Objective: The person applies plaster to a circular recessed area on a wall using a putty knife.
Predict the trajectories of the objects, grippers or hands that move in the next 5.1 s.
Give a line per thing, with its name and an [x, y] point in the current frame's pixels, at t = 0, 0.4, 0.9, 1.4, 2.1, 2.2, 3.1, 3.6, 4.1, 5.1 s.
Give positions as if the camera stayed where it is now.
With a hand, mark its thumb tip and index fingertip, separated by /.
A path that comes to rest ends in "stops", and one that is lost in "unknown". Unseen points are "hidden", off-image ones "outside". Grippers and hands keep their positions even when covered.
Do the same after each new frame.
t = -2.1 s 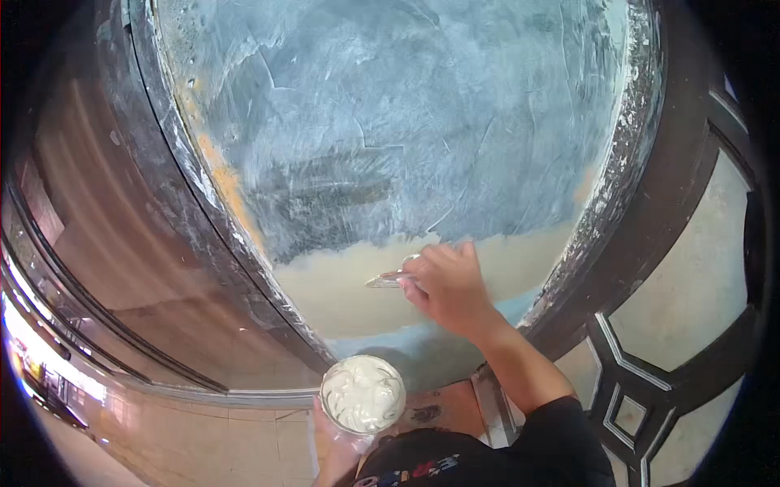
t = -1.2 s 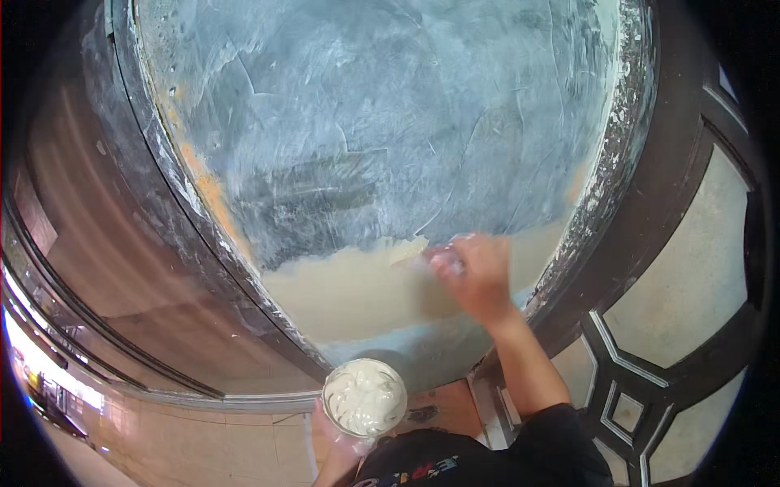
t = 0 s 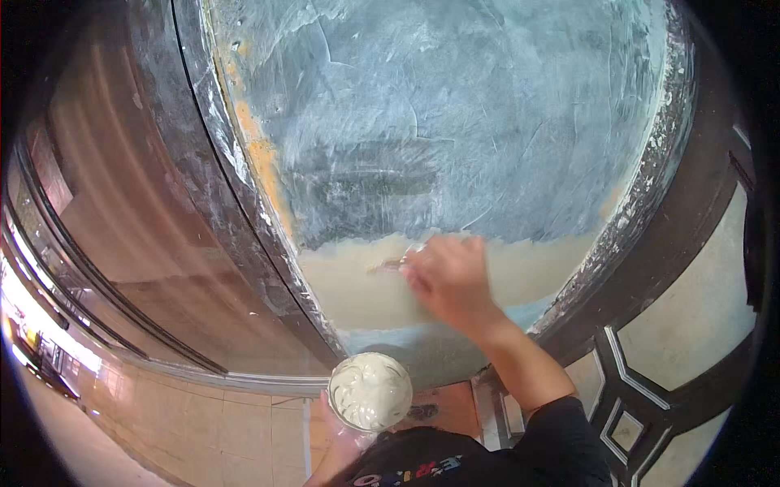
round tub of cream plaster: [370, 392] [364, 392] [358, 394] [377, 393] [393, 397] [398, 396] [399, 400] [400, 402] [395, 406] [398, 388]
red putty knife: [396, 264] [380, 289] [431, 300] [492, 241] [459, 270] [439, 288] [472, 277] [493, 260] [488, 272] [487, 310]
left hand: [318, 389]/[361, 369] [314, 390]/[352, 371] [307, 390]/[349, 371] [326, 387]/[365, 369] [343, 397]/[378, 374] [349, 396]/[383, 374] unknown
right hand: [407, 276]/[409, 264] [393, 299]/[391, 291] [441, 301]/[452, 291] [499, 247]/[512, 239] [475, 278]/[480, 274] [452, 292]/[455, 287] [487, 280]/[495, 271] [509, 262]/[516, 256] [499, 272]/[508, 256] [500, 306]/[508, 294]

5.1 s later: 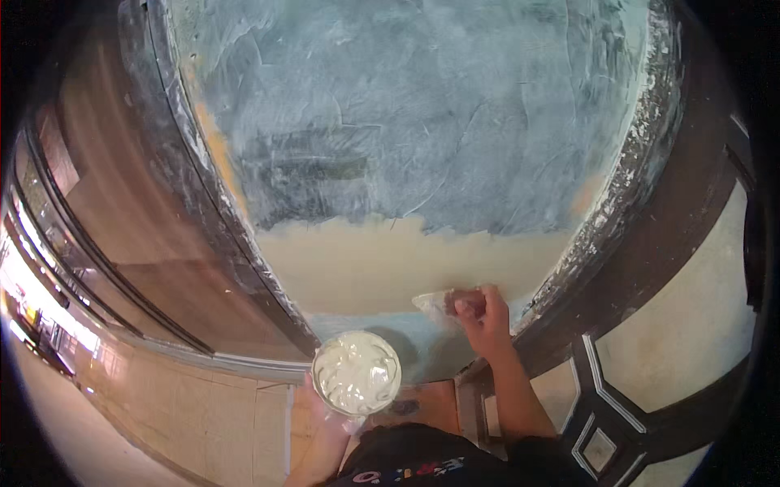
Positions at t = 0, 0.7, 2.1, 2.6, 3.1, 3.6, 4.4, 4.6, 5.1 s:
round tub of cream plaster: [356, 374] [351, 347] [356, 351] [352, 345] [335, 338] [335, 335] [353, 350] [358, 353] [352, 344]
red putty knife: [448, 304] [461, 325] [345, 340] [396, 311] [420, 313] [400, 321] [356, 316] [377, 306] [413, 325]
left hand: [305, 371]/[340, 350] [309, 347]/[340, 323] [309, 348]/[347, 327] [298, 336]/[343, 315] [282, 327]/[334, 304] [281, 331]/[322, 307] unknown
right hand: [461, 301]/[473, 290] [471, 317]/[477, 302] [368, 352]/[345, 341] [417, 328]/[413, 319] [429, 342]/[425, 339] [413, 317]/[415, 297] [363, 323]/[355, 305] [379, 307]/[378, 287] [436, 325]/[435, 310]

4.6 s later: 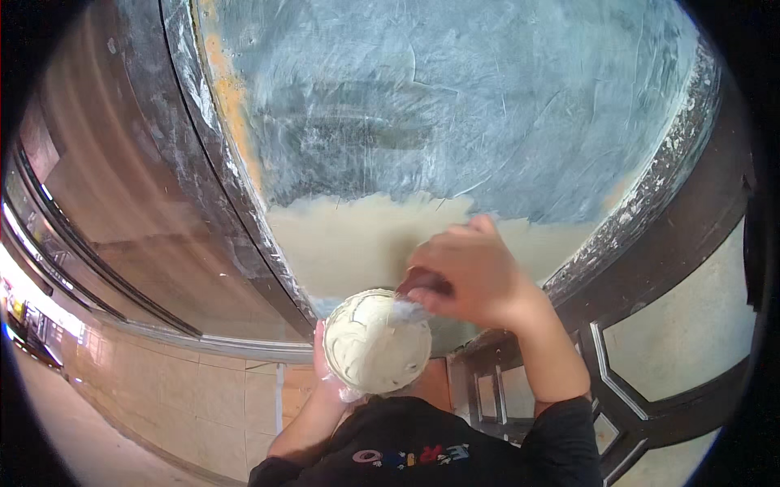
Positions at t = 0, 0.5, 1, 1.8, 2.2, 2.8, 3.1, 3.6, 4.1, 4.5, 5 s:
round tub of cream plaster: [377, 342] [369, 332] [374, 335] [371, 341] [383, 347] [405, 363] [397, 371] [366, 365] [352, 358] [346, 358] [338, 359]
red putty knife: [417, 296] [444, 313] [480, 298] [529, 211] [526, 211] [476, 231] [454, 256] [445, 239] [492, 205] [443, 226] [462, 192]
left hand: [315, 320]/[362, 303] [325, 331]/[355, 309] [331, 330]/[359, 309] [331, 335]/[364, 311] [341, 353]/[367, 322] [355, 360]/[389, 331] [344, 376]/[372, 345] [309, 365]/[346, 338] [296, 352]/[336, 332] unknown
right hand: [419, 297]/[418, 274] [466, 313]/[469, 298] [491, 304]/[497, 287] [534, 214]/[551, 198] [526, 217]/[541, 201] [493, 236]/[500, 223] [475, 256]/[477, 246] [469, 239]/[473, 225] [507, 214]/[517, 203] [460, 238]/[468, 226] [464, 210]/[473, 200]

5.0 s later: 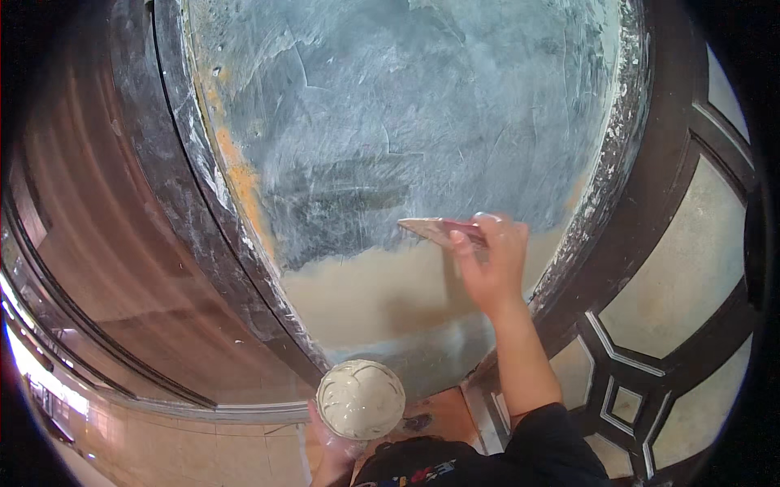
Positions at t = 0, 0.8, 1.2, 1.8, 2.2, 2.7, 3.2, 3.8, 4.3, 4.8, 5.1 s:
round tub of cream plaster: [361, 401] [347, 404] [341, 404] [355, 385] [385, 386] [388, 383] [402, 382] hidden hidden [399, 385] [398, 386]
red putty knife: [442, 231] [398, 243] [420, 238] [379, 375] [410, 356] [460, 338] [491, 265] [484, 247] [498, 231] [494, 238] [491, 246]
left hand: [309, 401]/[341, 378] [296, 405]/[331, 383] [311, 407]/[322, 384] [314, 384]/[340, 365] [332, 382]/[365, 360] [333, 387]/[367, 359] [343, 386]/[383, 358] unknown
right hand: [446, 246]/[453, 235] [408, 252]/[418, 236] [419, 250]/[432, 237] [383, 369]/[375, 344] [411, 350]/[404, 327] [475, 336]/[469, 319] [497, 265]/[507, 251] [493, 245]/[503, 229] [504, 235]/[514, 224] [500, 242]/[507, 233] [497, 246]/[505, 238]

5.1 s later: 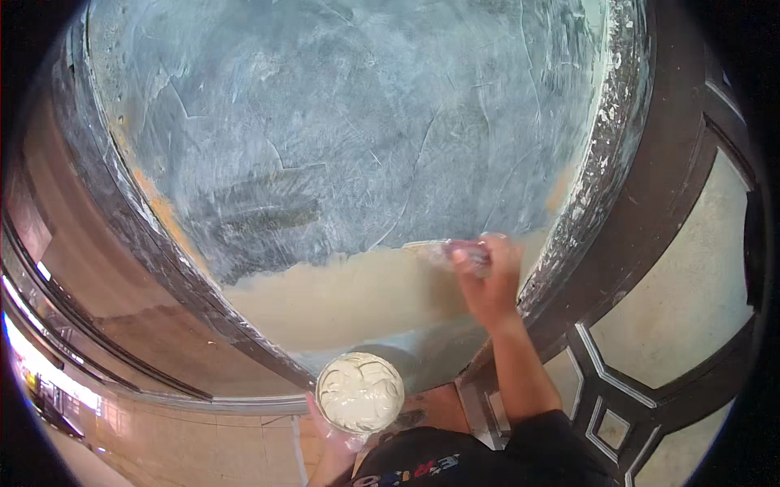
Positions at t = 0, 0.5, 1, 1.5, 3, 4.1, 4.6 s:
round tub of cream plaster: [360, 393] [360, 392] [363, 392] [366, 392] [339, 401] [330, 411] [350, 398]
red putty knife: [450, 254] [464, 258] [459, 267] [422, 287] [373, 333] [403, 295] [467, 321]
right hand: [456, 256]/[468, 245] [463, 270]/[477, 262] [466, 274]/[480, 262] [443, 286]/[454, 277] [393, 327]/[401, 321] [418, 296]/[432, 289] [478, 311]/[489, 302]

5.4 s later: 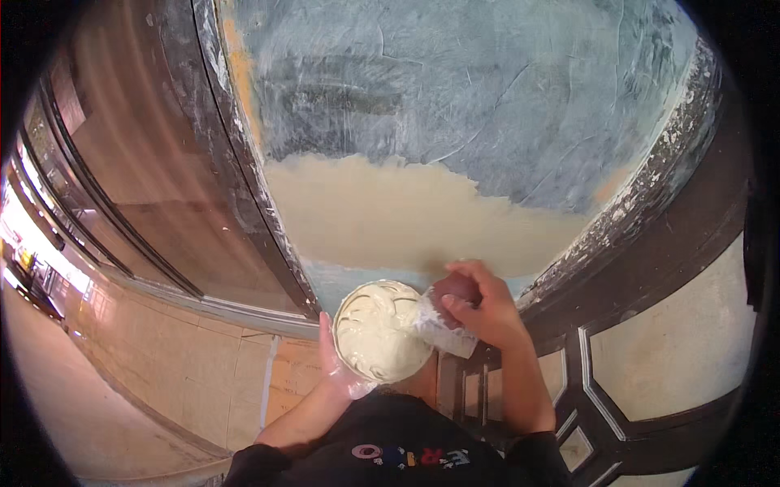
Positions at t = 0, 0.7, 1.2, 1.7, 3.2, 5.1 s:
round tub of cream plaster: [383, 332] [390, 343] [385, 339] [378, 327] [370, 318] [373, 325]
red putty knife: [446, 314] [437, 307] [448, 294] [494, 270] [496, 214] [475, 212]
left hand: [318, 311]/[379, 299] [327, 316]/[387, 312] [325, 313]/[381, 305] [319, 305]/[369, 295] [315, 299]/[360, 289] [316, 305]/[364, 296]
right hand: [450, 297]/[454, 266] [431, 298]/[433, 270] [450, 295]/[453, 266] [501, 273]/[513, 265] [503, 219]/[518, 214] [492, 215]/[508, 208]

